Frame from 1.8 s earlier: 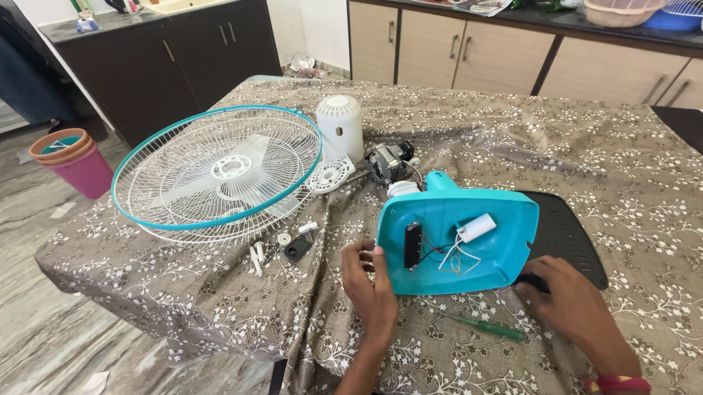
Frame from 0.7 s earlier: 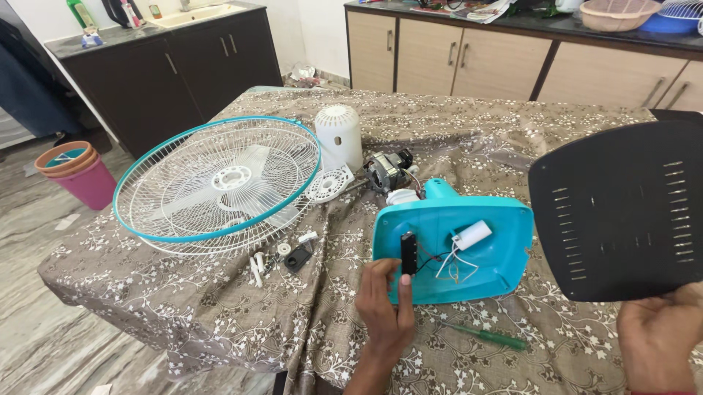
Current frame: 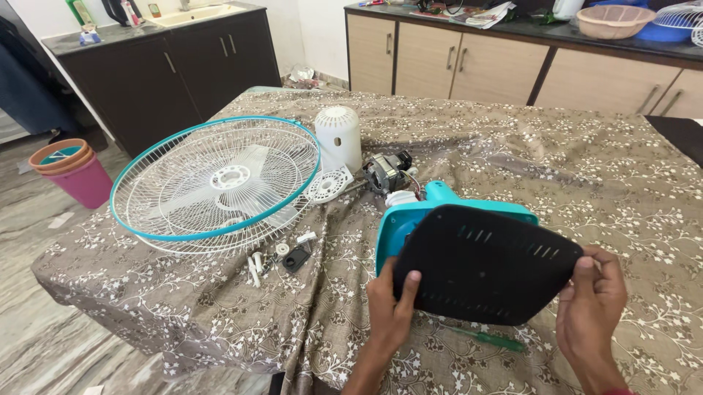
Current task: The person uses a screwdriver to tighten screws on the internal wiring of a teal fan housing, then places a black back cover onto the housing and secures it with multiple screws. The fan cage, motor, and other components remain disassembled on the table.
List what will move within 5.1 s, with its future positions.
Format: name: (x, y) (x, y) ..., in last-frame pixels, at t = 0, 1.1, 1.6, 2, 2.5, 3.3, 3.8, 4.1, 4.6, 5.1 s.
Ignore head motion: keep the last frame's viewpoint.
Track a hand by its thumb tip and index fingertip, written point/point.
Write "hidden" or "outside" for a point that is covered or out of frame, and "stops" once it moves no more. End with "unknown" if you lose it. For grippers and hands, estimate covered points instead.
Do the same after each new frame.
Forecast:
black plastic base cover: (485, 264) (455, 256) (453, 257) (448, 254) (440, 265) (449, 267) (444, 253) (447, 237) (452, 240) (452, 245)
teal fan base housing: (453, 233) (453, 234) (452, 235) (448, 232) (442, 242) (449, 243) (443, 233) (446, 223) (451, 227) (451, 230)
left hand: (417, 269)/(411, 264) (390, 260)/(373, 254) (388, 257)/(369, 251) (380, 254)/(378, 254) (367, 257)/(377, 262) (381, 257)/(387, 272) (386, 257)/(378, 257) (435, 287)/(374, 242) (434, 285)/(376, 234) (377, 263)/(369, 242)
right hand: (585, 258)/(579, 257) (529, 246)/(540, 217) (527, 250)/(537, 232) (521, 244)/(512, 236) (509, 263)/(505, 242) (519, 251)/(511, 238) (495, 290)/(497, 257) (505, 268)/(509, 239) (496, 285)/(500, 247) (519, 254)/(528, 217)

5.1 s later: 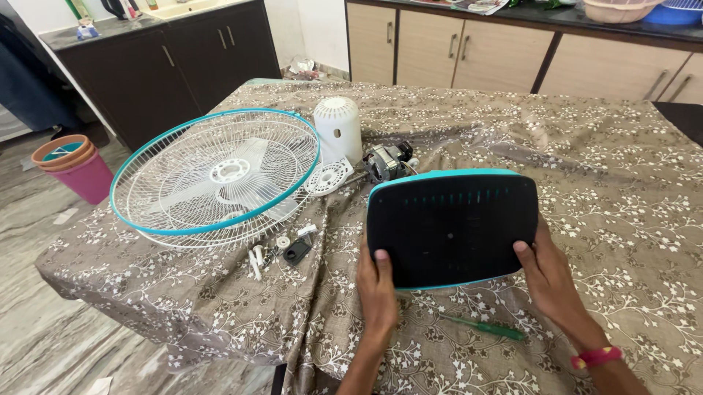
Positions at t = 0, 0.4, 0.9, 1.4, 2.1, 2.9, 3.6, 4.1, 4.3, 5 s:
black plastic base cover: (451, 233) (455, 233) (465, 253) (471, 258) (464, 259) (458, 262) (452, 260) (455, 257) (453, 256) (460, 253)
teal fan base housing: (450, 217) (453, 218) (461, 230) (465, 234) (460, 233) (455, 235) (452, 233) (453, 231) (452, 230) (457, 228)
left hand: (377, 251)/(369, 231) (369, 248)/(386, 238) (384, 249)/(398, 253) (386, 255)/(379, 238) (376, 257)/(376, 241) (368, 256)/(393, 249) (363, 254)/(389, 253) (378, 249)/(391, 256) (377, 248)/(391, 255) (390, 243)/(371, 211)
right hand: (519, 240)/(528, 203) (529, 238)/(549, 194) (533, 232)/(555, 189) (439, 219)/(421, 190) (395, 220)/(408, 210) (477, 181)/(457, 175) (519, 249)/(540, 231) (528, 232)/(538, 223) (530, 232)/(539, 227) (537, 228)/(543, 225)

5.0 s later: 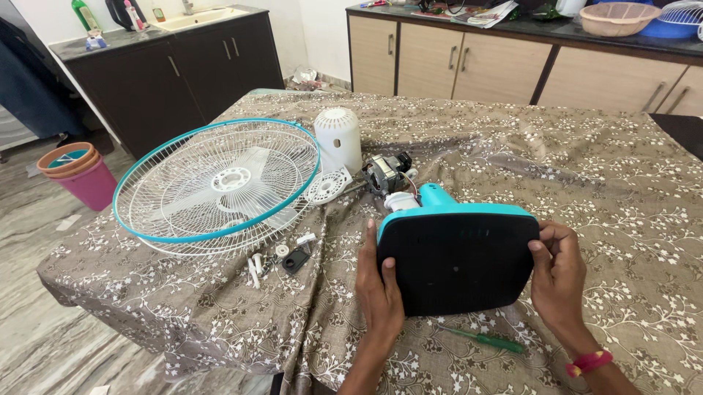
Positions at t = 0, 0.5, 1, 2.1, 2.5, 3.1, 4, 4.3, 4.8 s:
black plastic base cover: (457, 264) (458, 264) (457, 265) (453, 266) (459, 240) (457, 238) (456, 241) (459, 242) (455, 238)
teal fan base housing: (454, 239) (455, 239) (454, 240) (450, 241) (453, 220) (454, 218) (453, 220) (457, 222) (452, 217)
left hand: (386, 254)/(368, 222) (391, 251)/(372, 219) (392, 250)/(383, 231) (424, 262)/(389, 247) (430, 284)/(402, 251) (400, 261)/(386, 246) (406, 256)/(390, 251) (391, 235)/(379, 223) (395, 208)/(390, 205)
right hand: (533, 239)/(539, 236) (533, 239)/(538, 234) (536, 238)/(517, 222) (493, 300)/(491, 252) (507, 250)/(514, 221) (493, 272)/(503, 232) (512, 249)/(510, 225) (530, 231)/(525, 212) (513, 202)/(509, 186)

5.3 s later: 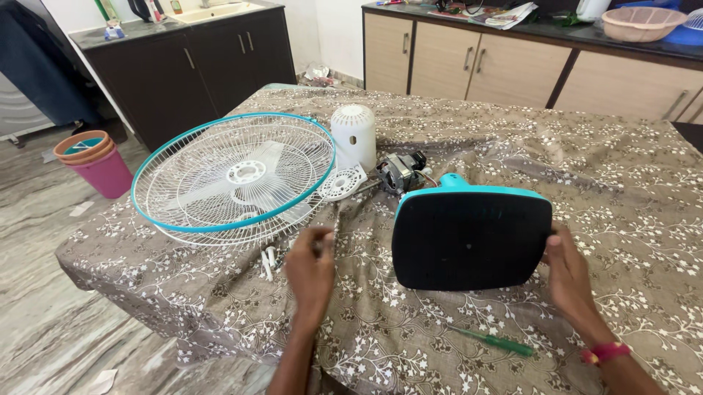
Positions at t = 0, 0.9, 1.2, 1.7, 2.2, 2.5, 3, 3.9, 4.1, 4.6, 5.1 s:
black plastic base cover: (471, 241) (473, 241) (473, 241) (473, 241) (473, 241) (473, 241) (475, 244) (494, 246) (496, 246) stops
teal fan base housing: (468, 221) (470, 220) (470, 220) (470, 220) (470, 220) (470, 220) (472, 222) (480, 222) stops
small metal screw: hidden hidden hidden (427, 272) (425, 275) (422, 282) (413, 287) hidden hidden hidden (440, 298)
left hand: (329, 237)/(330, 235) (281, 270)/(278, 263) (286, 265)/(281, 260) (415, 270)/(413, 269) (419, 272)/(419, 271) (417, 277)/(412, 268) (406, 270)/(401, 245) (428, 283)/(419, 265) (432, 283)/(421, 265) (433, 287)/(424, 265) (438, 300)/(426, 262)
right hand: (554, 236)/(541, 221) (549, 241)/(567, 234) (533, 247)/(548, 235) (428, 283)/(432, 261) (428, 282)/(428, 273) (427, 287)/(427, 280) (418, 292)/(416, 285) (434, 299)/(441, 297) (440, 294)/(446, 297) (438, 301)/(447, 304) (479, 344)/(489, 331)

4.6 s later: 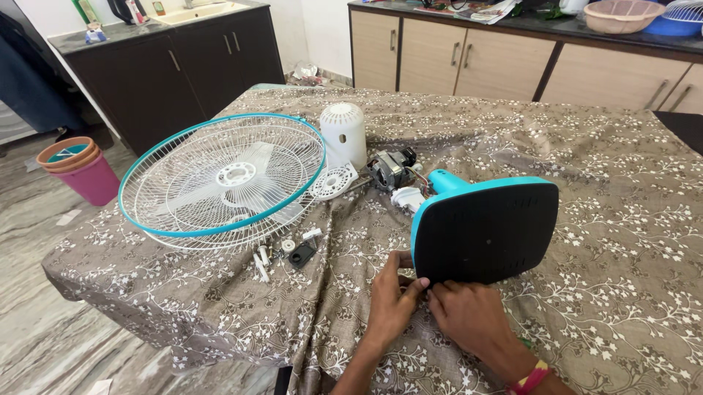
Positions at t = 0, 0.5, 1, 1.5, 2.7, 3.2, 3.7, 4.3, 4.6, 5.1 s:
green-handled screwdriver: (489, 331) (485, 328) (481, 317) (469, 322) (463, 327) (463, 328) (470, 327) stops
left hand: (426, 280)/(416, 259) (431, 293)/(417, 256) (426, 291)/(416, 257) (427, 292)/(417, 261) (430, 297)/(414, 262) (433, 299)/(415, 264) (434, 299)/(418, 266) (435, 298)/(419, 268) (437, 300)/(423, 274) (437, 301)/(425, 276)
right hand: (431, 294)/(440, 297) (472, 334)/(482, 321) (475, 316)/(477, 308) (462, 323)/(468, 315) (458, 325)/(468, 312) (454, 327)/(466, 320) (461, 320)/(470, 320) (466, 329)/(472, 322) (459, 322)/(469, 325) (472, 318)/(478, 331)

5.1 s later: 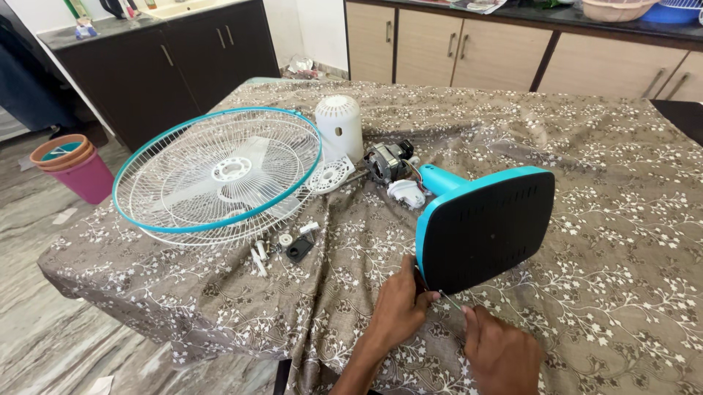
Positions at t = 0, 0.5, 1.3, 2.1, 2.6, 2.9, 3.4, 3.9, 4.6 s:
green-handled screwdriver: (470, 318) (468, 319) (468, 318) (465, 316) (466, 316) (462, 321) (467, 331) (472, 312) (471, 302)
left hand: (434, 293)/(422, 269) (435, 295)/(426, 269) (440, 297)/(428, 268) (440, 296)/(428, 269) (442, 296)/(429, 268) (439, 295)/(428, 268) (433, 294)/(423, 269) (441, 298)/(428, 266) (256, 265)/(258, 258)
right hand: (469, 309)/(476, 322) (469, 311)/(474, 312) (463, 307)/(468, 304) (463, 312)/(464, 323) (471, 315)/(466, 302) (456, 309)/(447, 324) (458, 309)/(458, 309) (458, 298)/(449, 307) (451, 294)/(456, 293)

